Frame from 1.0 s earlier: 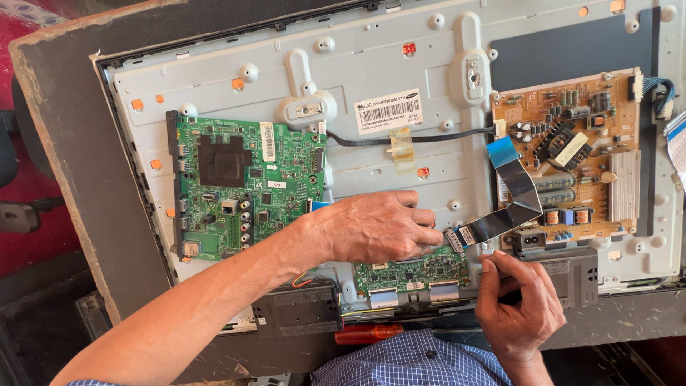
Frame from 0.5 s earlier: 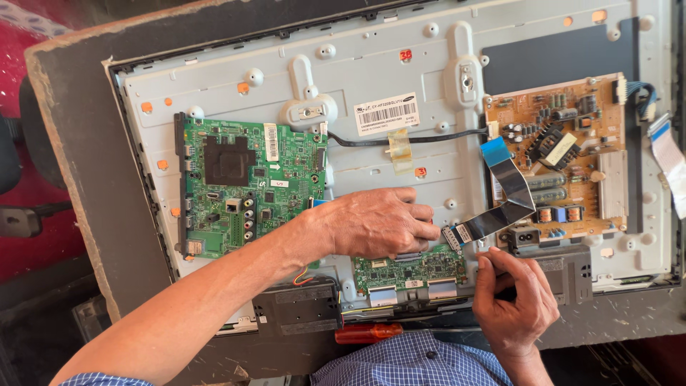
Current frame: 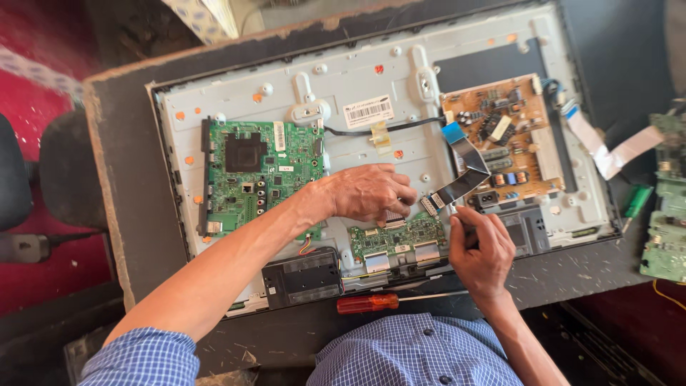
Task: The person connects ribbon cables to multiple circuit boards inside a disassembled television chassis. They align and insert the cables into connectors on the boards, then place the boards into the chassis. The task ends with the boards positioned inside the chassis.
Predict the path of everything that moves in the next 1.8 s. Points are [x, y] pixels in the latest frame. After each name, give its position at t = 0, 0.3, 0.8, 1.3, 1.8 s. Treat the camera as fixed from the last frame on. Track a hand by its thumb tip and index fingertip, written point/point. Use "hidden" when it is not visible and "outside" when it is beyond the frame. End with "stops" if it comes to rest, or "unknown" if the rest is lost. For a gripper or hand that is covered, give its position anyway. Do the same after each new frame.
short black ribbon cable with blue end: [392, 218] [392, 206] [392, 198] [390, 196] [348, 194]
left hand: [382, 228]/[399, 217] [381, 215]/[398, 208] [381, 207]/[402, 202] [382, 205]/[404, 198] [332, 246]/[328, 227]
right hand: [456, 217]/[460, 208] [452, 208]/[456, 198] [449, 202]/[454, 190] [447, 200]/[451, 188] [456, 211]/[460, 205]

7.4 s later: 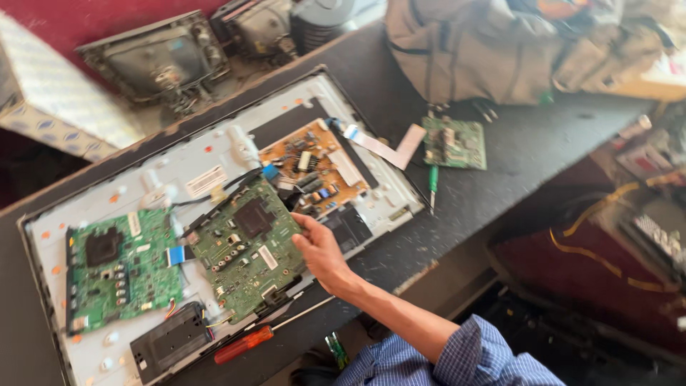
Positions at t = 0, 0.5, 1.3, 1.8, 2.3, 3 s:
dark green main board with black heatsink: [247, 250] [244, 264] [251, 262] stops
right hand: [290, 235]/[285, 214] [281, 281]/[284, 242] [342, 292]/[346, 265] [341, 295]/[338, 272] stops

